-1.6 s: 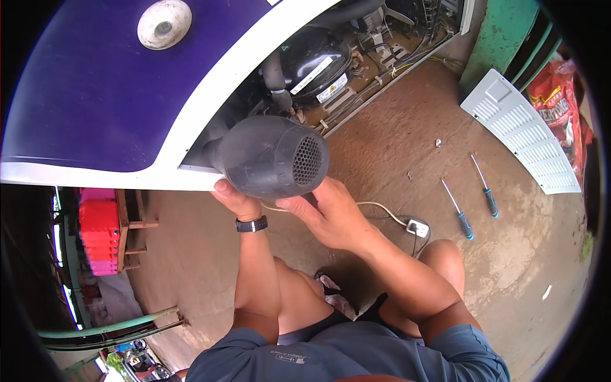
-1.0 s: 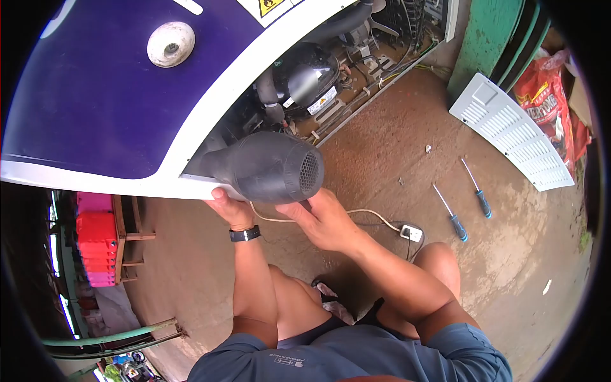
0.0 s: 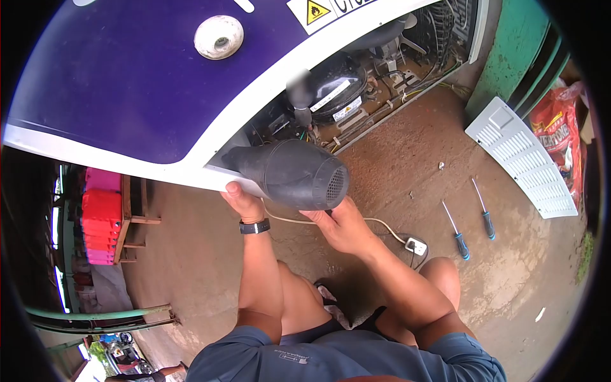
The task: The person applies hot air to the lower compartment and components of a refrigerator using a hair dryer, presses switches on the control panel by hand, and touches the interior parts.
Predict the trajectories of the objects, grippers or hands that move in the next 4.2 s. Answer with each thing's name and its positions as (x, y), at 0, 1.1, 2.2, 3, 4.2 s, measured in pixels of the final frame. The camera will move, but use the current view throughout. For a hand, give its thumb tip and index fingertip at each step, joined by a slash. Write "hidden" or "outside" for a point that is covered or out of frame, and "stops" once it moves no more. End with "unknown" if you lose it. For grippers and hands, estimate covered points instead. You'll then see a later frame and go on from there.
black hair dryer: (290, 174) (320, 156) (292, 164) (284, 167) (273, 167)
left hand: (229, 189)/(232, 161) (224, 169)/(232, 162) (219, 167)/(223, 156) (200, 174)/(208, 153) (196, 178)/(205, 155)
right hand: (302, 210)/(302, 191) (321, 197)/(322, 180) (290, 206)/(304, 180) (282, 207)/(299, 182) (276, 206)/(293, 181)

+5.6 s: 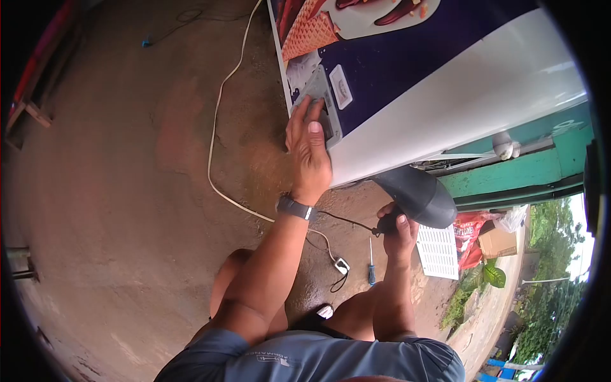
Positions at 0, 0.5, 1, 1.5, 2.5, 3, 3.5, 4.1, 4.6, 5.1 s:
black hair dryer: (421, 196) (413, 199) (420, 196) (422, 194) (424, 196) (424, 197) (429, 203) (408, 222) (410, 229) (403, 222)
left hand: (315, 125)/(320, 103) (312, 128)/(315, 103) (300, 139)/(303, 107) (288, 134)/(314, 107) (286, 132)/(313, 105) (289, 135)/(297, 122) (400, 216)/(388, 217) (396, 199)/(405, 194) (399, 204)/(407, 196) (392, 197)/(401, 192)
right hand: (404, 217)/(397, 198) (399, 222)/(393, 202) (410, 224)/(402, 206) (410, 223)/(403, 204) (410, 225)/(408, 203) (413, 224)/(406, 204) (413, 231)/(412, 203) (421, 231)/(415, 215) (434, 162)/(436, 155) (467, 163)/(464, 161)

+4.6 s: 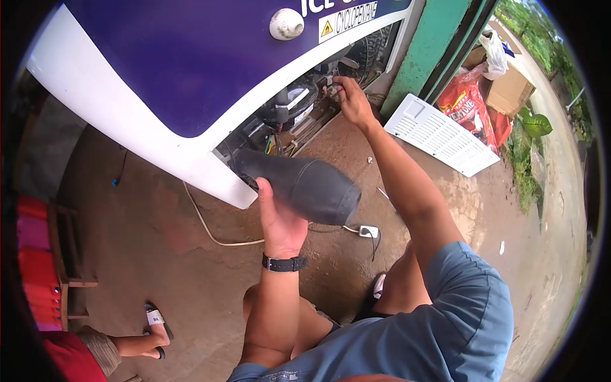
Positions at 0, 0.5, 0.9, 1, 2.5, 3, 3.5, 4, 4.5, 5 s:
black hair dryer: (307, 187) (302, 184) (300, 186) (300, 184) (298, 180) (291, 184) (294, 184) (296, 177) (327, 180) (327, 173)
left hand: (256, 182)/(282, 160) (254, 179)/(280, 159) (253, 179)/(279, 159) (254, 177)/(280, 158) (251, 174)/(277, 156) (244, 178)/(271, 160) (248, 177)/(275, 160) (247, 172)/(276, 153) (287, 171)/(303, 162) (272, 171)/(273, 167)
right hand: (339, 87)/(337, 78) (382, 52)/(385, 51) (381, 45)/(377, 51) (380, 44)/(376, 49) (336, 92)/(346, 93) (301, 115)/(310, 116) (301, 115)/(311, 116) (331, 172)/(313, 179) (330, 212)/(323, 187) (339, 205)/(335, 184)

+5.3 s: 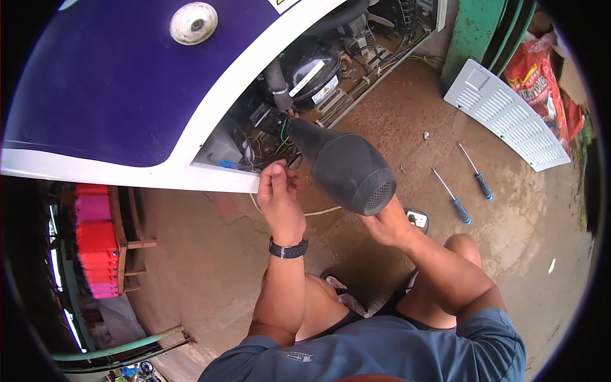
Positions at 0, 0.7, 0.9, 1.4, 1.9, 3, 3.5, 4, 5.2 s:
black hair dryer: (344, 166) (334, 169) (326, 171) (315, 167) (309, 166) (310, 176) (318, 170) (325, 164) (298, 162)
left hand: (275, 168)/(281, 163) (243, 190)/(252, 182) (210, 208)/(206, 195) (205, 180)/(213, 161) (185, 168)/(199, 152) (187, 171)/(200, 154) (188, 170)/(199, 150) (189, 173)/(201, 158) (186, 178)/(191, 151)
right hand: (354, 207)/(351, 185) (343, 213)/(342, 193) (332, 215)/(331, 199) (325, 210)/(322, 191) (322, 213)/(313, 191) (327, 218)/(316, 194) (336, 208)/(325, 186) (335, 205)/(330, 188) (312, 207)/(300, 189)

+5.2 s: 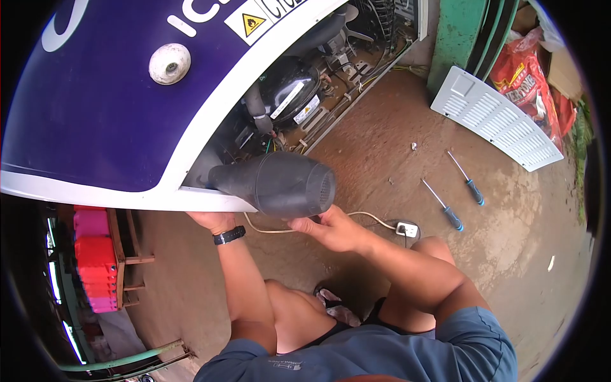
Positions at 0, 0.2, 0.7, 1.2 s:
left hand: (178, 198)/(182, 173) (178, 199)/(182, 175) (180, 198)/(182, 180) (169, 204)/(166, 191)

